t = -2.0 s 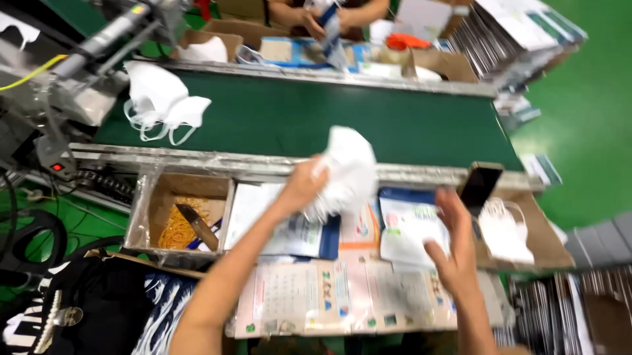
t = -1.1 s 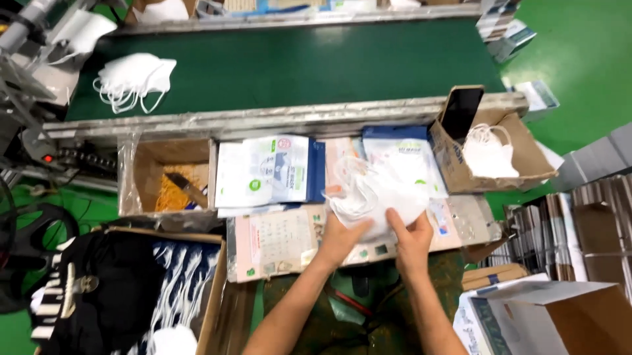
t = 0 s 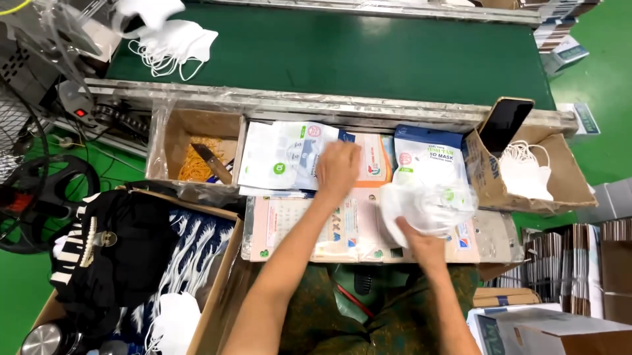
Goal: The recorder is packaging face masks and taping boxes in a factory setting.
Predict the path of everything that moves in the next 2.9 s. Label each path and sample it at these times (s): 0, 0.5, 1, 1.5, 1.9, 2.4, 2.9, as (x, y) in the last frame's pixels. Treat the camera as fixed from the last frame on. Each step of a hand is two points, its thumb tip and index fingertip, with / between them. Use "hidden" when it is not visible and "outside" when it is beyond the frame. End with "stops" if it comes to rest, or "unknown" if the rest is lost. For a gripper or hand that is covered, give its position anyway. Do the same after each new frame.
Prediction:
stack of white face masks: (425, 210) (414, 202) (416, 175) hidden hidden hidden hidden
white and blue mask pouch: (301, 156) (298, 154) (366, 196) (406, 250) (407, 264) (461, 248) (498, 153)
left hand: (358, 150)/(356, 152) (340, 156)/(333, 148) (363, 164)/(363, 162) (420, 209)/(414, 188) (420, 241)/(418, 217) (431, 236)/(425, 228) (406, 127)/(384, 100)
right hand: (396, 225)/(403, 215) (396, 222)/(406, 205) (392, 190)/(400, 177) (429, 227)/(425, 220) (428, 236)/(422, 228) (438, 237)/(444, 233) (441, 175)/(467, 145)

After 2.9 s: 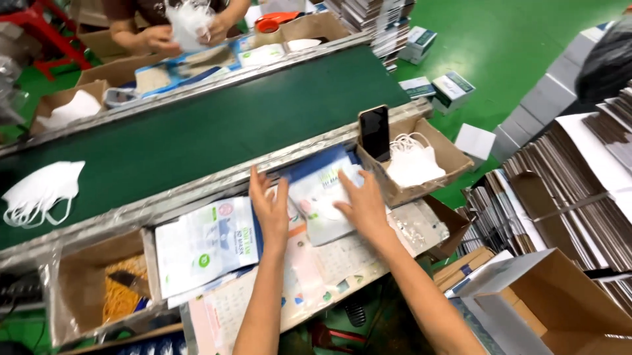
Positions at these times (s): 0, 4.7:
left hand: (283, 183)/(254, 169) (210, 199)/(212, 190)
right hand: (336, 205)/(342, 172) (357, 276)/(353, 242)

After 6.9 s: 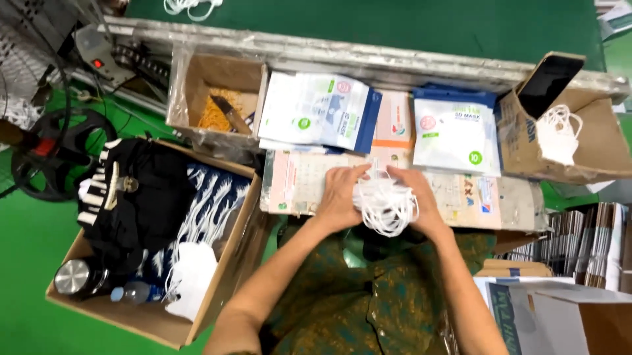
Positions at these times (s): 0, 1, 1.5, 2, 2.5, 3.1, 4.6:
stack of white face masks: (383, 200) (451, 163) (422, 163) (418, 163) (427, 150) hidden hidden
white and blue mask pouch: (334, 113) (333, 108) (347, 122) (348, 136) (373, 171) (412, 179) (430, 192)
left hand: (377, 210)/(371, 166) (367, 115)/(367, 114) (376, 146)/(375, 142) (390, 154)/(390, 153) (428, 154)/(407, 110) (457, 170)/(439, 132) (433, 189)/(432, 184)
right hand: (385, 202)/(388, 170) (427, 177)/(446, 157) (409, 177)/(419, 161) (405, 176)/(414, 165) (415, 174)/(413, 159) (448, 140)/(444, 127) (438, 194)/(449, 194)

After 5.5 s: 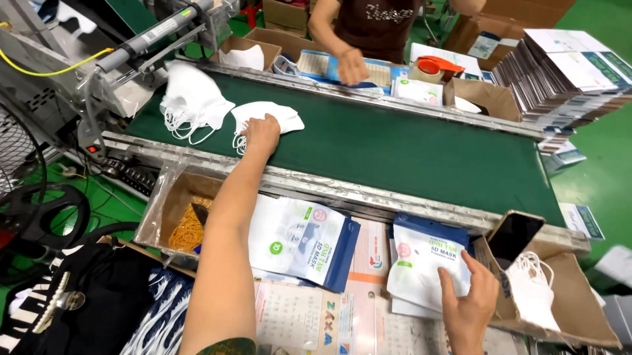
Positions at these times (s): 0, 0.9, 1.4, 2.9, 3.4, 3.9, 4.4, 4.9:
white and blue mask pouch: (428, 264) (432, 281) stops
stack of white face masks: (269, 120) outside (364, 346) outside outside outside outside outside
left hand: (274, 132)/(264, 118) (339, 349)/(359, 317) outside/(345, 332) outside outside outside outside outside
right hand: (441, 273)/(467, 254) outside/(489, 351) outside/(438, 334) outside outside (442, 342)/(451, 346) (495, 327)/(497, 337) outside

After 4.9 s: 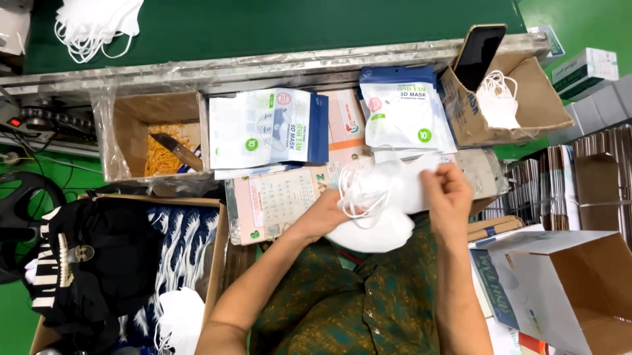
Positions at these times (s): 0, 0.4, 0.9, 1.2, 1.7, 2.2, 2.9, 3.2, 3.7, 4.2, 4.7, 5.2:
stack of white face masks: (368, 212) (326, 200) (341, 193) (351, 188) (368, 180) (354, 205) (364, 234) (390, 189) (371, 166) (337, 192) hidden hidden
white and blue mask pouch: (282, 127) (282, 127) (282, 127) (282, 127) (282, 127) (282, 127) (282, 127) (282, 127) (283, 138) (331, 206) (370, 193) (378, 207)
single white face mask: (410, 185) (346, 196) hidden hidden hidden outside outside outside outside hidden hidden hidden
single white face mask: (498, 102) (498, 102) (491, 90) (493, 94) (397, 193) hidden hidden hidden hidden hidden hidden hidden
left hand: (364, 212)/(368, 205) (312, 206)/(322, 185) unknown
right hand: (423, 175)/(425, 174) (372, 186)/(375, 183) (481, 119)/(509, 107) (514, 106)/(530, 94) (418, 173)/(413, 164) (355, 211)/(364, 176) (352, 222)/(372, 169) (379, 192)/(396, 164) (359, 183)/(367, 160) (349, 195)/(349, 179) (395, 197)/(388, 182) (398, 200)/(395, 191)

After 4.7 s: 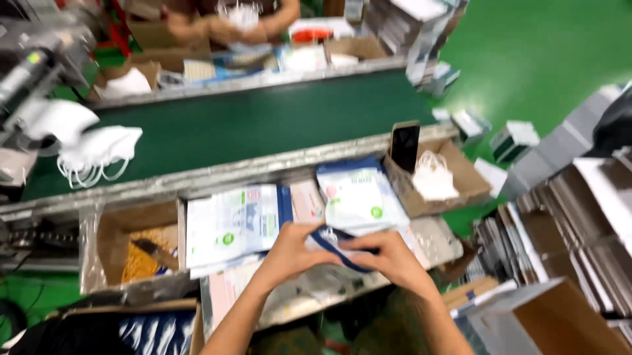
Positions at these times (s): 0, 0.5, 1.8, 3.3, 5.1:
white and blue mask pouch: (331, 258) (343, 272) (341, 188) hidden hidden
bunch of filled mask pouches: (359, 198) (359, 198) (342, 193) (476, 300) hidden
stack of white face masks: hidden hidden (165, 140) (165, 140) (286, 168)
left hand: (344, 264)/(338, 232) (343, 264)/(343, 255) (329, 182)/(327, 183) (464, 309)/(466, 248) (266, 167)/(271, 168)
right hand: (355, 260)/(347, 247) (357, 263)/(354, 255) (346, 193)/(371, 171) (518, 303)/(510, 269) (397, 220)/(407, 170)

